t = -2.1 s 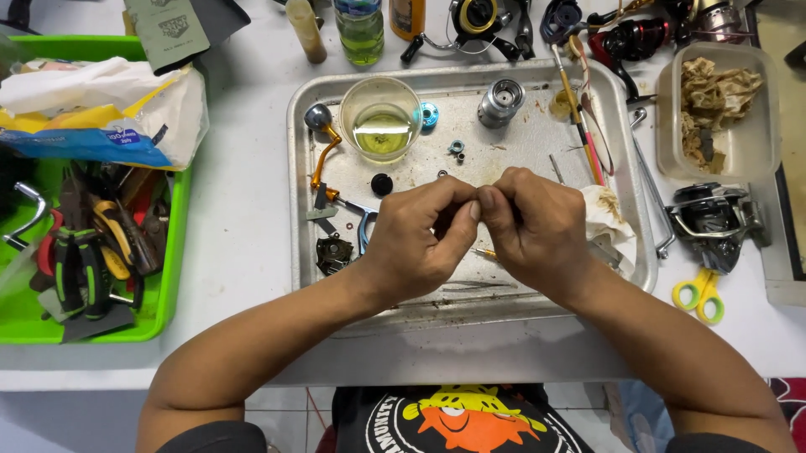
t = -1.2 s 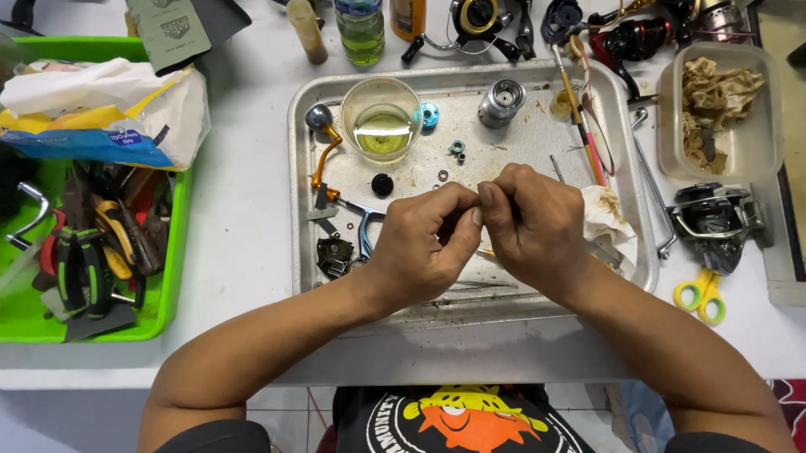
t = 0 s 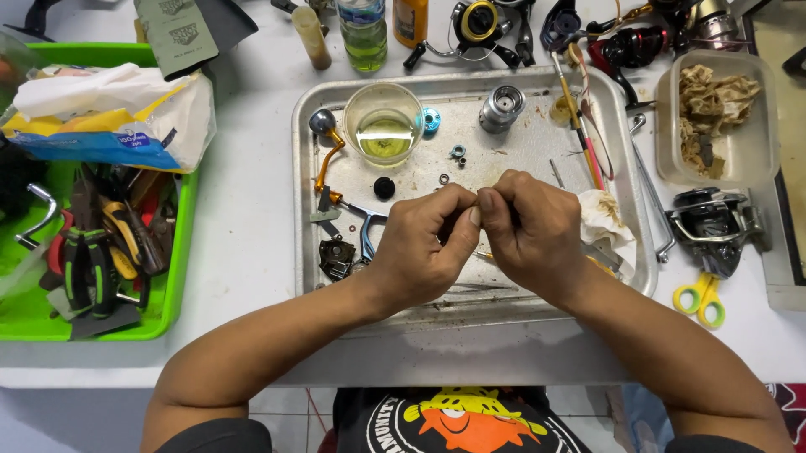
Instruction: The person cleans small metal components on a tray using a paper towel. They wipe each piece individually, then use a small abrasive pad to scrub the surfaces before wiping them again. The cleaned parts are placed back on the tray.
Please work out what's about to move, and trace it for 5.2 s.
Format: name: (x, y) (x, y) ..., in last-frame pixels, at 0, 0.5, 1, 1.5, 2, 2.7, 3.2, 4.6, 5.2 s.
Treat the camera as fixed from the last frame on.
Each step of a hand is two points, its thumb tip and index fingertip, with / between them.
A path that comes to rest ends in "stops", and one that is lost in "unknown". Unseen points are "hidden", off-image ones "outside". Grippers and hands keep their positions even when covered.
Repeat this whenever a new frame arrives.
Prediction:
small brown abrasive pad: hidden hidden (494, 195) hidden hidden hidden hidden (486, 215) (483, 213)
right hand: (489, 187)/(495, 216) (490, 189)/(496, 219) (502, 189)/(504, 216) (485, 194)/(494, 223) (488, 191)/(497, 222) (486, 190)/(492, 219) (486, 190)/(490, 218) (482, 222)/(500, 228) (479, 220)/(502, 223)

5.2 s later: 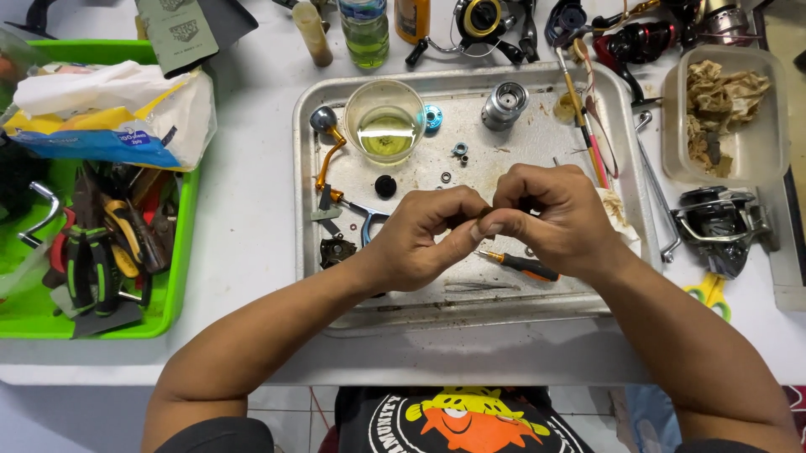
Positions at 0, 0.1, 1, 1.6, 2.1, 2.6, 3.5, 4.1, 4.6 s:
small brown abrasive pad: (485, 213) (484, 211) (502, 196) (487, 205) (482, 200) (488, 194) (499, 188) hidden hidden
left hand: (485, 221)/(494, 230) (479, 220)/(489, 229) (468, 218)/(488, 221) (477, 223)/(488, 226) (477, 221)/(482, 227) (480, 218)/(488, 223) (472, 204)/(482, 216) (483, 214)/(494, 220) (483, 216)/(494, 219)
right hand: (481, 219)/(503, 223) (477, 219)/(500, 223) (502, 199)/(517, 218) (482, 211)/(501, 226) (477, 201)/(494, 220) (479, 193)/(499, 220) (497, 185)/(511, 216) (487, 186)/(495, 214) (486, 185)/(493, 215)

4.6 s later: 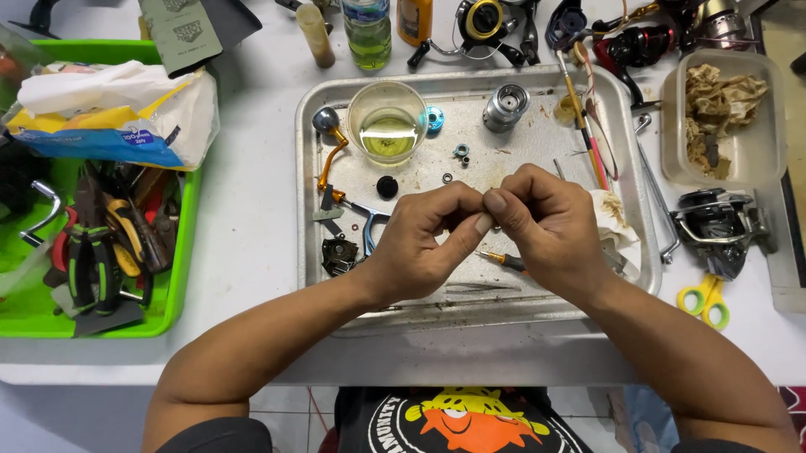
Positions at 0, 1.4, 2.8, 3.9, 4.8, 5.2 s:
left hand: (484, 217)/(495, 220) (476, 211)/(490, 214) (473, 208)/(483, 205) (472, 212)/(482, 212) (480, 215)/(491, 210) (474, 209)/(482, 204)
right hand: (487, 186)/(494, 216) (479, 208)/(496, 228) (492, 203)/(493, 190) (481, 204)/(490, 195) (499, 211)/(499, 176) (501, 190)/(501, 185)

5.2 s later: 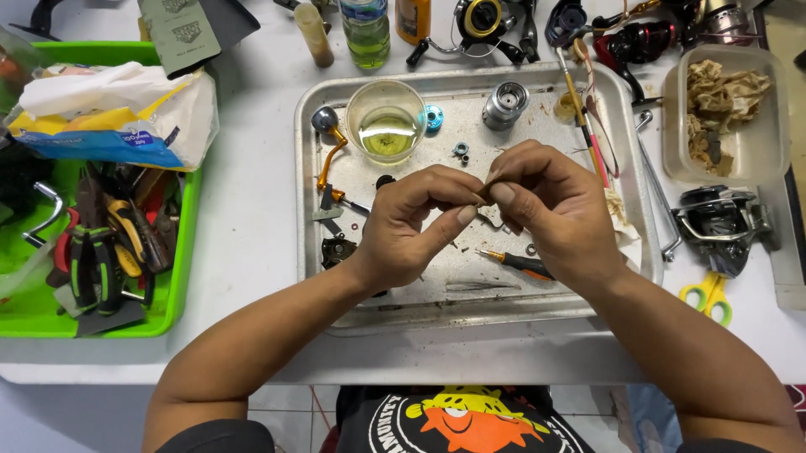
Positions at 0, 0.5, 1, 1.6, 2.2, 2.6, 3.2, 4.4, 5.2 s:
left hand: (472, 208)/(480, 203) (480, 213)/(488, 212) (470, 199)/(479, 205) (476, 207)/(484, 213) (480, 215)/(483, 221) (475, 211)/(481, 217) (478, 212)/(480, 219) (476, 212)/(481, 218) (469, 206)/(475, 215)
right hand: (499, 189)/(500, 184) (487, 202)/(489, 204) (489, 190)/(494, 183) (478, 202)/(481, 193) (479, 213)/(489, 203) (481, 210)/(492, 199) (481, 209)/(492, 200) (477, 206)/(486, 198) (482, 203)/(492, 195)

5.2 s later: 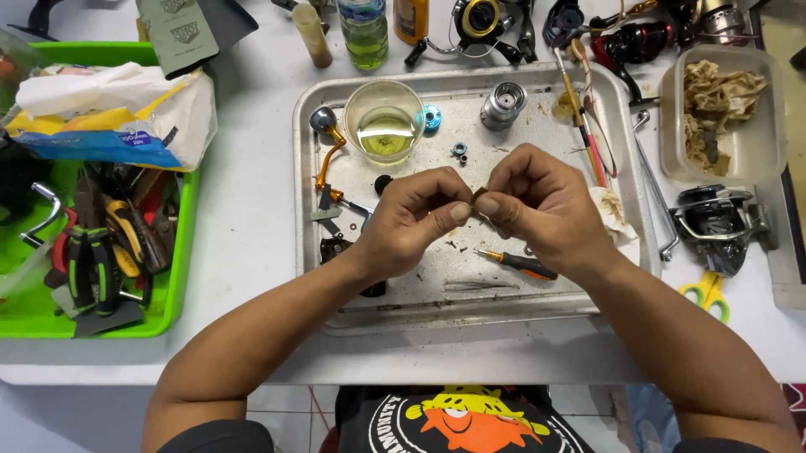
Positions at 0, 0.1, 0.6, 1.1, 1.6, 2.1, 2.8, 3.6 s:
small brown abrasive pad: (479, 194) (468, 202) (472, 204) (486, 189) (485, 189) (485, 214) (484, 195) hidden
right hand: (480, 203)/(490, 195) (469, 209)/(480, 201) (470, 212)/(481, 201) (485, 198)/(496, 196) (484, 194)/(494, 198) (488, 217)/(501, 222) (483, 193)/(493, 216) (481, 203)/(491, 219)

